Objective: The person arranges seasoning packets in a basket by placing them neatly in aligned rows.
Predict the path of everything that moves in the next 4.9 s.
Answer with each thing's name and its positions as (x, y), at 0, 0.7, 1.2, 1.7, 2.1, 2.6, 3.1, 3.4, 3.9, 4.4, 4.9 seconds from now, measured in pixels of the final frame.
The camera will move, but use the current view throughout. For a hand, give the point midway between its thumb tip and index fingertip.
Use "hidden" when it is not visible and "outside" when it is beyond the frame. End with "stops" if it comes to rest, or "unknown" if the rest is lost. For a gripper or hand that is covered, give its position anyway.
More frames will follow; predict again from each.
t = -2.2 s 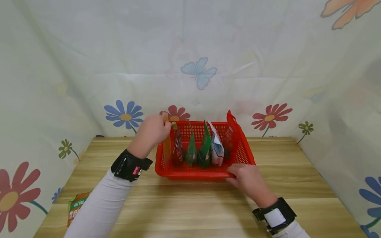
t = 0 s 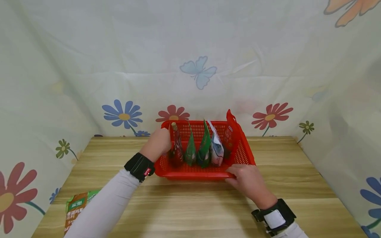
green and brown soup mix packet: (79, 210) (79, 210) (90, 214) (90, 215) (92, 215) (113, 212) (143, 212) (154, 209) (170, 208) (185, 202) (191, 196)
left hand: (177, 143) (140, 170) (111, 195) (107, 200) (108, 201) (127, 197) (153, 196) (161, 194) (174, 194) (186, 191) (191, 182)
right hand: (226, 174) (226, 175) (225, 175) (226, 175) (225, 175) (226, 175) (222, 176) (217, 177) (196, 187) (181, 195) (184, 191)

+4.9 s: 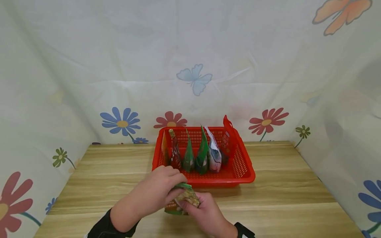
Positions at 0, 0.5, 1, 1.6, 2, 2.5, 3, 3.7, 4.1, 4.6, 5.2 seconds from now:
green and brown soup mix packet: (182, 199) (184, 188) (184, 177) (176, 181) (166, 194) (161, 194) (152, 184) (152, 136) (158, 135) (162, 142) (165, 148)
left hand: (189, 188) (183, 176) (190, 175) (185, 179) (172, 182) (165, 178) (156, 164) (152, 126) (158, 126) (163, 134) (169, 142)
right hand: (182, 197) (184, 189) (183, 188) (171, 198) (174, 198) (216, 179) (227, 182) stops

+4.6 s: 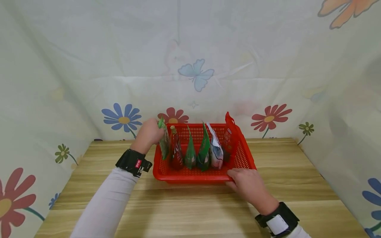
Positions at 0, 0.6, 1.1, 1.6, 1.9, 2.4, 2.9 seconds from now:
green and brown soup mix packet: (164, 139) (167, 145) (169, 148) stops
left hand: (164, 131) (171, 139) (177, 141) (172, 147) (171, 147) (168, 146) unknown

